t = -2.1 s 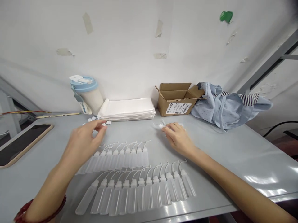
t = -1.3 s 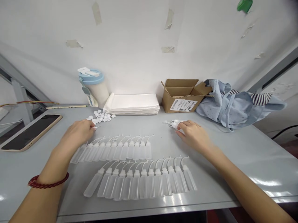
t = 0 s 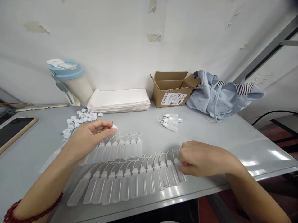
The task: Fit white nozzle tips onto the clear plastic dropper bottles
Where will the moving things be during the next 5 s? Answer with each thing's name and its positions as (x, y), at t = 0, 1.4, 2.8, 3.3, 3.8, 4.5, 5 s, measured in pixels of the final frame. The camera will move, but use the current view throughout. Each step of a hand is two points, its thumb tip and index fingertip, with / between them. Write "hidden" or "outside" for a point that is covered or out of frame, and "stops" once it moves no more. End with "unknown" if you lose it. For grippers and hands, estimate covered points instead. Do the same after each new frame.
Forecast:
clear plastic dropper bottle: (181, 170) (151, 155) (146, 156) (146, 154) (145, 154) (146, 150) (148, 151)
white nozzle tip: (115, 128) (139, 145) (138, 153) (139, 153) (140, 153) stops
left hand: (117, 128)/(112, 129) (141, 147)/(140, 146) (141, 156)/(143, 155) (143, 157)/(139, 159) (143, 152)/(140, 155) (142, 150)/(133, 165) (144, 153)/(141, 163)
right hand: (185, 164)/(198, 162) (148, 159)/(157, 167) (145, 155)/(145, 163) (145, 149)/(148, 161) (144, 151)/(143, 159) (147, 156)/(142, 147) (148, 149)/(144, 155)

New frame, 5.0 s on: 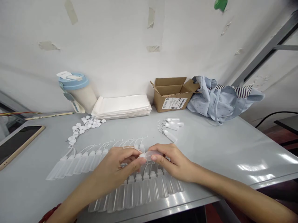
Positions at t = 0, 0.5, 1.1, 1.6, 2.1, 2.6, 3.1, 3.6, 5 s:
clear plastic dropper bottle: (151, 156) (150, 158) (166, 126) (172, 130) (171, 130) (172, 130) stops
clear plastic dropper bottle: (177, 185) (177, 185) (177, 185) (177, 185) (177, 185) (177, 185) (177, 185) (177, 184) (169, 144)
white nozzle tip: (142, 156) (143, 159) (161, 125) (167, 128) stops
white nozzle tip: hidden hidden hidden hidden hidden hidden hidden (75, 141) (125, 154)
left hand: (147, 159)/(144, 169) (147, 161)/(134, 179) (124, 137)/(119, 152) (117, 133)/(116, 143) (110, 129)/(109, 138) (90, 126)/(88, 131) (81, 134)/(78, 131) (77, 135)/(68, 138) (128, 155)/(126, 153)
right hand: (151, 155)/(147, 161) (152, 158)/(147, 158) (168, 126)/(168, 124) (171, 127)/(174, 130) (171, 136)/(177, 137) (174, 134)/(180, 137) (182, 174)/(200, 178) (179, 173)/(198, 180) (166, 141)/(177, 149)

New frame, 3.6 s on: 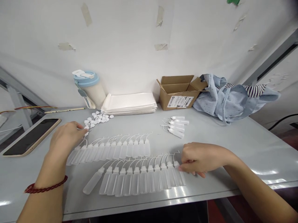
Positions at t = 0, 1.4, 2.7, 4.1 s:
clear plastic dropper bottle: (180, 175) (170, 141) (156, 145) (159, 146)
white nozzle tip: (87, 133) (131, 146) (143, 140) (128, 155)
left hand: (88, 128)/(81, 130) (135, 147)/(133, 146) (144, 141)/(144, 140) (149, 153)/(144, 162)
right hand: (182, 168)/(201, 175) (170, 137)/(181, 145) (158, 147)/(153, 150) (159, 149)/(154, 144)

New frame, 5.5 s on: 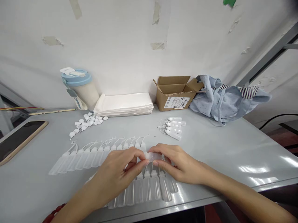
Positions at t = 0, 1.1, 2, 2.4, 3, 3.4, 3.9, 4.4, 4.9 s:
clear plastic dropper bottle: (155, 157) (155, 159) (155, 159) (154, 160) (156, 160) (156, 162) (153, 166) (153, 158) (157, 158)
white nozzle tip: hidden hidden hidden hidden (127, 159) (136, 155) (142, 159) (142, 158) (146, 159)
left hand: (145, 159)/(143, 164) (139, 145)/(130, 162) (144, 156)/(149, 153) (144, 158)/(146, 162) (142, 154)/(146, 153) (142, 155)/(145, 147) (147, 162)/(152, 163) (145, 156)/(146, 161) (146, 161)/(149, 163)
right hand: (153, 163)/(147, 154) (154, 167)/(152, 152) (155, 164)/(156, 154) (154, 169)/(155, 157) (154, 163)/(157, 152) (157, 162)/(156, 153) (153, 168)/(148, 162) (155, 160)/(151, 155) (155, 159)/(152, 158)

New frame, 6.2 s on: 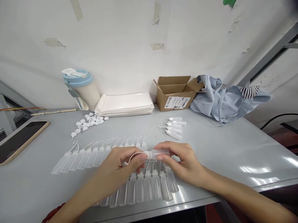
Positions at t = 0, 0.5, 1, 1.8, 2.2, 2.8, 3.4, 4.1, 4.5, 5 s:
clear plastic dropper bottle: (160, 154) (160, 155) (159, 157) (158, 163) (158, 157) (156, 157) (169, 131) (169, 136) (169, 138) (170, 139)
white nozzle tip: (147, 155) (147, 156) (147, 159) (149, 166) (147, 160) (148, 159) (162, 130) (164, 135) stops
left hand: (147, 155)/(146, 168) (148, 157)/(148, 164) (144, 161)/(142, 176) (148, 169)/(149, 171) (149, 161)/(145, 173) (147, 163)/(150, 160) (106, 125)/(106, 125) (88, 122)/(88, 123) (96, 121)/(96, 119) (102, 125)/(106, 122)
right hand: (158, 156)/(154, 152) (158, 157)/(153, 153) (158, 158)/(152, 155) (157, 154)/(162, 172) (158, 164)/(153, 153) (158, 154)/(151, 155) (171, 133)/(166, 131) (175, 136)/(171, 139) (173, 139)/(171, 140) (171, 140)/(171, 141)

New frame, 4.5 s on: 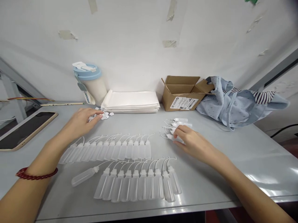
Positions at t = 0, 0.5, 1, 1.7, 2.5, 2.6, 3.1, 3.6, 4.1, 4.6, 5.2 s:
clear plastic dropper bottle: (175, 181) (175, 181) (175, 181) (175, 181) (175, 181) (175, 181) (175, 181) (175, 182) (179, 171) (170, 154) (161, 160)
white nozzle tip: hidden hidden hidden (67, 102) (68, 98) (68, 97) (81, 101) (104, 113) (120, 123) (137, 144) (146, 154)
left hand: (102, 116)/(102, 114) (107, 120)/(110, 117) unknown
right hand: (178, 140)/(176, 140) (176, 141)/(175, 142) (174, 141)/(175, 143) (174, 141)/(175, 140) (175, 139)/(175, 139) (175, 139)/(175, 139) (185, 166)/(199, 167) (178, 175)/(197, 174) (178, 168)/(194, 168) (168, 156)/(175, 162) (157, 165)/(152, 165)

